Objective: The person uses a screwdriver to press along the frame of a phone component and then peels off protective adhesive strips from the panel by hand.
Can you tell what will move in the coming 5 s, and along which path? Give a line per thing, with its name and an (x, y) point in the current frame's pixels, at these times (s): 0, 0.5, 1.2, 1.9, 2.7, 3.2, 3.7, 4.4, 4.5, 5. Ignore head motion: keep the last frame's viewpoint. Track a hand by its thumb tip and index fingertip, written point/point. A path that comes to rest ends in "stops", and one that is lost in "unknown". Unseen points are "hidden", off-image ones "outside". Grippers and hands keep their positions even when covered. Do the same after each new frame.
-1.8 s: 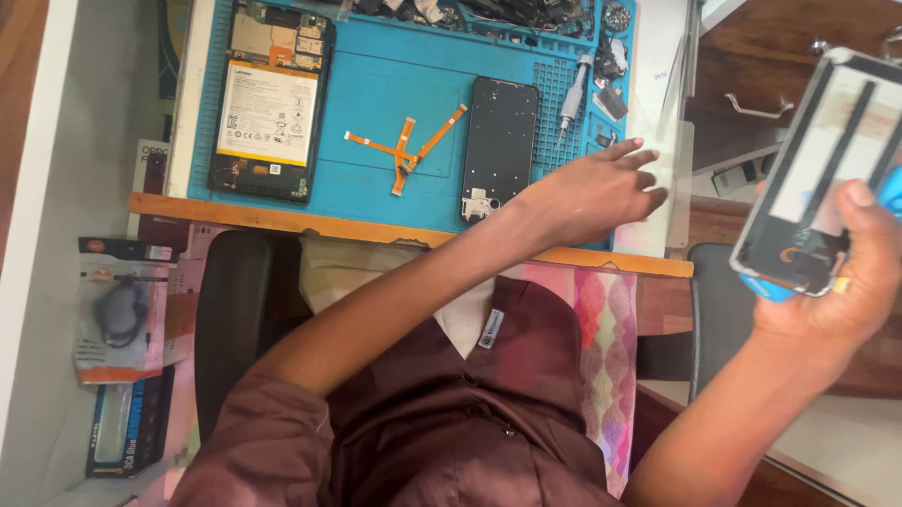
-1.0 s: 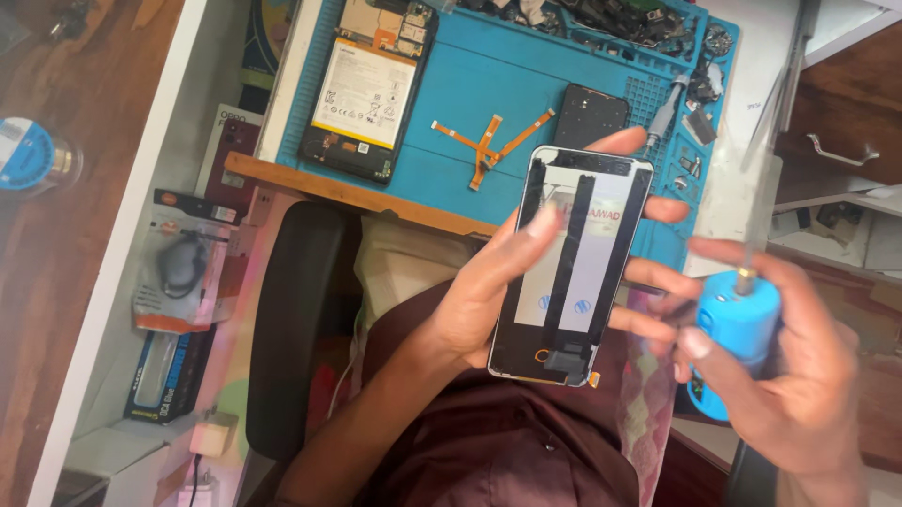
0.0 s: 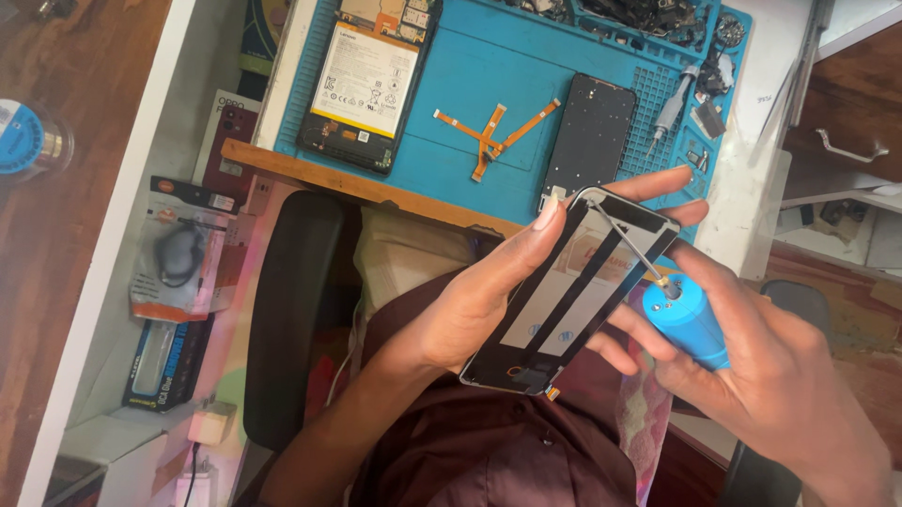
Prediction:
phone display panel with black strips: (569, 292) (569, 286) (549, 276) (550, 278) (555, 279) (550, 282) (553, 284) stops
blue electric screwdriver: (685, 317) (660, 335) (659, 341) (653, 306) (646, 303) (648, 301) (656, 300) (650, 301) (648, 299) (655, 311)
left hand: (547, 181)/(659, 180) (543, 176)/(645, 198) (531, 182)/(604, 182) (570, 218)/(615, 197) (578, 220)/(608, 199) (571, 220)/(603, 201) (575, 223)/(608, 201) (578, 227)/(601, 203) (579, 228)/(600, 204) (581, 228)/(621, 196)
right hand: (654, 350)/(686, 255) (647, 378)/(651, 282) (643, 372)/(635, 288) (628, 331)/(642, 251) (617, 325)/(629, 248) (623, 327)/(632, 242) (630, 328)/(639, 246) (622, 325)/(633, 245) (622, 323)/(635, 242) (623, 331)/(640, 249)

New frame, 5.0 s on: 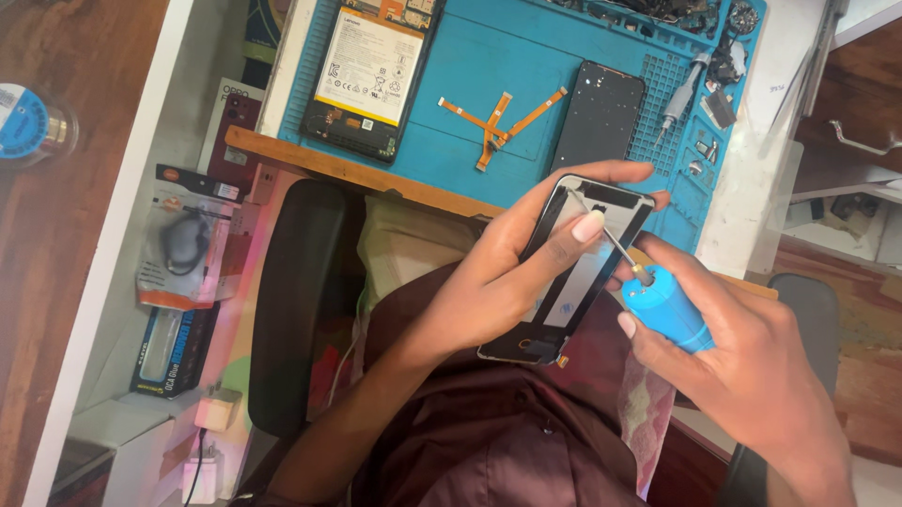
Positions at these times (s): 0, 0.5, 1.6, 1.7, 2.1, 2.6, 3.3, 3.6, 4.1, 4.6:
blue electric screwdriver: (664, 306) (666, 306) (651, 298) (649, 302) (671, 287) (659, 304) (655, 302) (665, 298) (663, 306) (649, 302)
left hand: (592, 219)/(632, 188) (591, 220)/(628, 199) (591, 225)/(611, 196) (591, 224)/(611, 194) (602, 232)/(624, 201) (591, 224)/(626, 200) (594, 223)/(623, 206) (594, 224)/(620, 211) (594, 221)/(636, 199) (594, 215)/(624, 202)
right hand: (631, 325)/(649, 242) (634, 328)/(649, 245) (618, 317)/(642, 243) (617, 317)/(640, 244) (627, 303)/(660, 227) (631, 327)/(651, 246) (621, 320)/(647, 241) (628, 314)/(654, 237) (634, 324)/(651, 254) (618, 320)/(640, 253)

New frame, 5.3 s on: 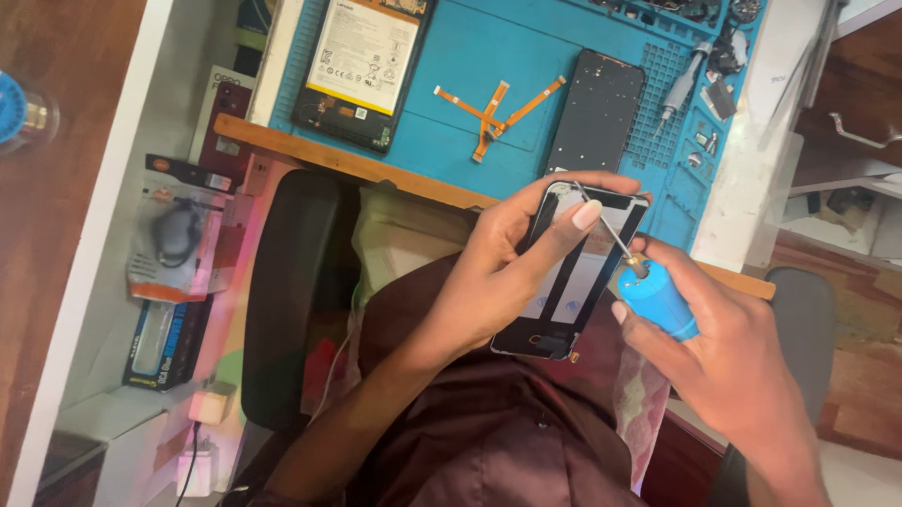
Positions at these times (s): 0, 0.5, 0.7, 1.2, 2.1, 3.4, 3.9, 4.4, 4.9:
phone display panel with black strips: (569, 270) (566, 271) (565, 271) (557, 268) (551, 279) (554, 291) (560, 307) (557, 299) (587, 237)
blue electric screwdriver: (654, 296) (655, 292) (647, 293) (664, 294) (723, 294) (788, 167) (772, 165) (784, 166) (854, 179)
left hand: (592, 212)/(628, 189) (590, 211)/(624, 191) (590, 210)/(620, 190) (583, 207)/(609, 188) (579, 218)/(619, 184) (506, 160)/(585, 149) (562, 188)/(615, 203) (544, 173)/(612, 189) (520, 137)/(606, 117)
right hand: (625, 313)/(643, 245) (623, 314)/(640, 245) (619, 313)/(634, 246) (631, 310)/(647, 242) (679, 296)/(704, 235) (763, 181)/(831, 137) (735, 172)/(807, 130) (741, 166)/(839, 121) (635, 283)/(590, 229)

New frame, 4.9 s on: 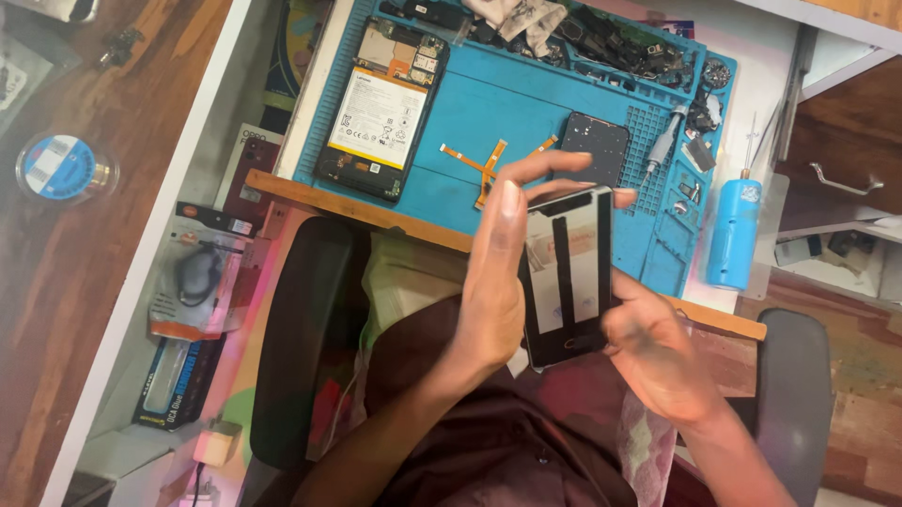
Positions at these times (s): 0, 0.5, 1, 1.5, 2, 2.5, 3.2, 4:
phone display panel with black strips: (568, 276) (600, 275) (632, 264) (633, 253) (646, 253) (665, 254) (652, 270) (659, 269)
left hand: (505, 195)/(577, 178) (541, 221)/(548, 189) (518, 235)/(518, 219) (517, 249)/(518, 224) (531, 241)/(527, 227) (532, 238)/(528, 216) (529, 282)/(547, 187) (532, 295)/(555, 211)
right hand: (614, 317)/(575, 271) (601, 312)/(596, 278) (650, 300)/(667, 242) (657, 279)/(662, 255) (663, 279)/(664, 256) (674, 288)/(678, 262) (671, 301)/(667, 280) (689, 294)/(686, 275)

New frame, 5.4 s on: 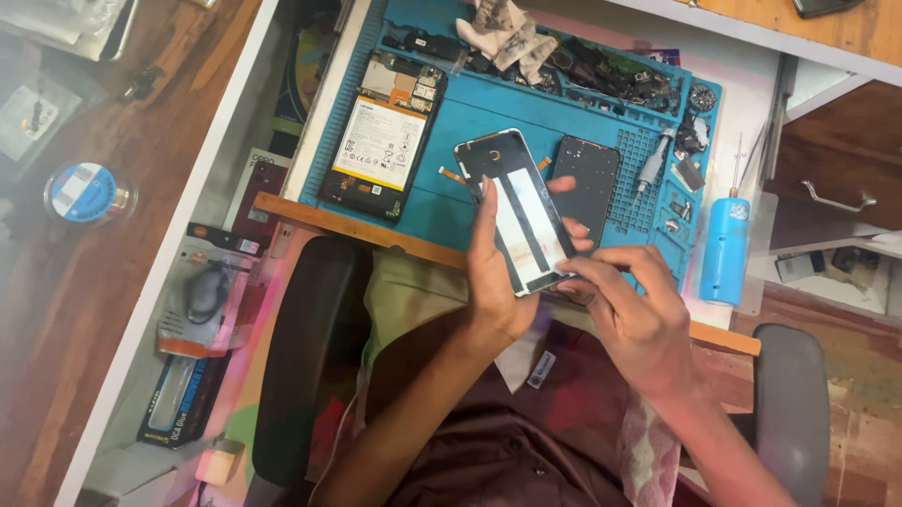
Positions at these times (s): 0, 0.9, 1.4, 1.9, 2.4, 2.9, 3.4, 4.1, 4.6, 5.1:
phone display panel with black strips: (516, 213) (509, 200) (533, 207) (520, 222) (523, 222) (511, 247) (518, 220) (507, 234) (512, 234) (535, 235)
left hand: (478, 187)/(540, 168) (440, 204)/(551, 172) (453, 247)/(591, 188) (461, 291)/(521, 159) (470, 291)/(540, 178) (458, 327)/(521, 185) (560, 269)/(554, 167) (550, 277)/(547, 176) (576, 276)/(545, 175) (597, 280)/(564, 180)
right hand: (576, 283)/(570, 259) (589, 272)/(616, 257) (623, 270)/(642, 265) (631, 276)/(631, 253) (624, 282)/(618, 264) (621, 290)/(633, 274) (627, 284)/(629, 266) (620, 292)/(628, 274) (607, 284)/(614, 274) (596, 288)/(623, 276)

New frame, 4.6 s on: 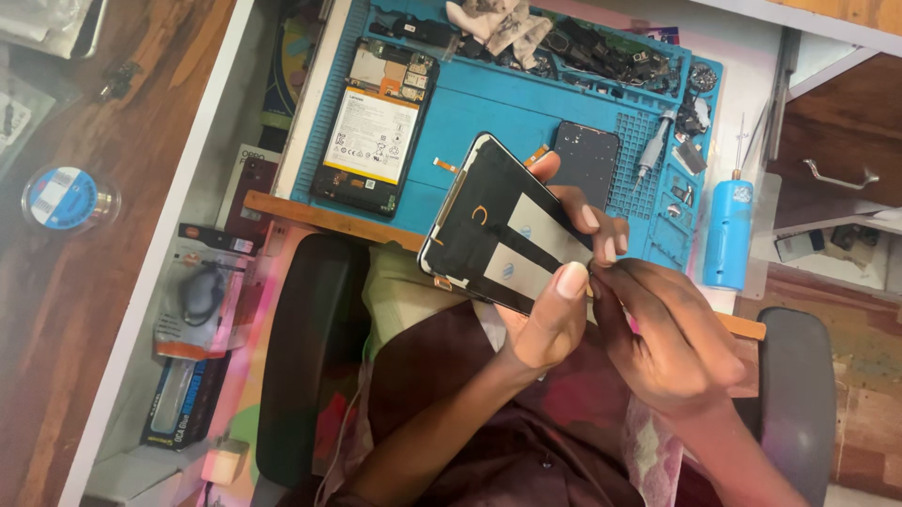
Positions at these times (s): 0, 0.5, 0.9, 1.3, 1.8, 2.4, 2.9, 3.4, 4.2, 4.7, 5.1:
phone display panel with black strips: (507, 228) (532, 228) (532, 246) (509, 243) (505, 243) (501, 257) (484, 229) (519, 223) (573, 282) (581, 289) (595, 294)
left hand: (575, 271)/(541, 165) (596, 274)/(561, 170) (592, 286)/(544, 173) (550, 260)/(509, 167) (550, 263)/(507, 170) (547, 238)/(476, 175) (479, 239)/(476, 155) (444, 243)/(539, 151) (462, 248)/(643, 225) (468, 238)/(651, 228) (472, 240)/(669, 243)
right hand: (608, 276)/(614, 266) (596, 280)/(624, 267) (596, 283)/(615, 267) (607, 275)/(623, 254) (587, 267)/(598, 257) (592, 283)/(600, 275) (767, 247)/(738, 248) (901, 230)/(888, 202) (800, 194)/(803, 199) (763, 201)/(787, 193) (702, 221)/(749, 204)

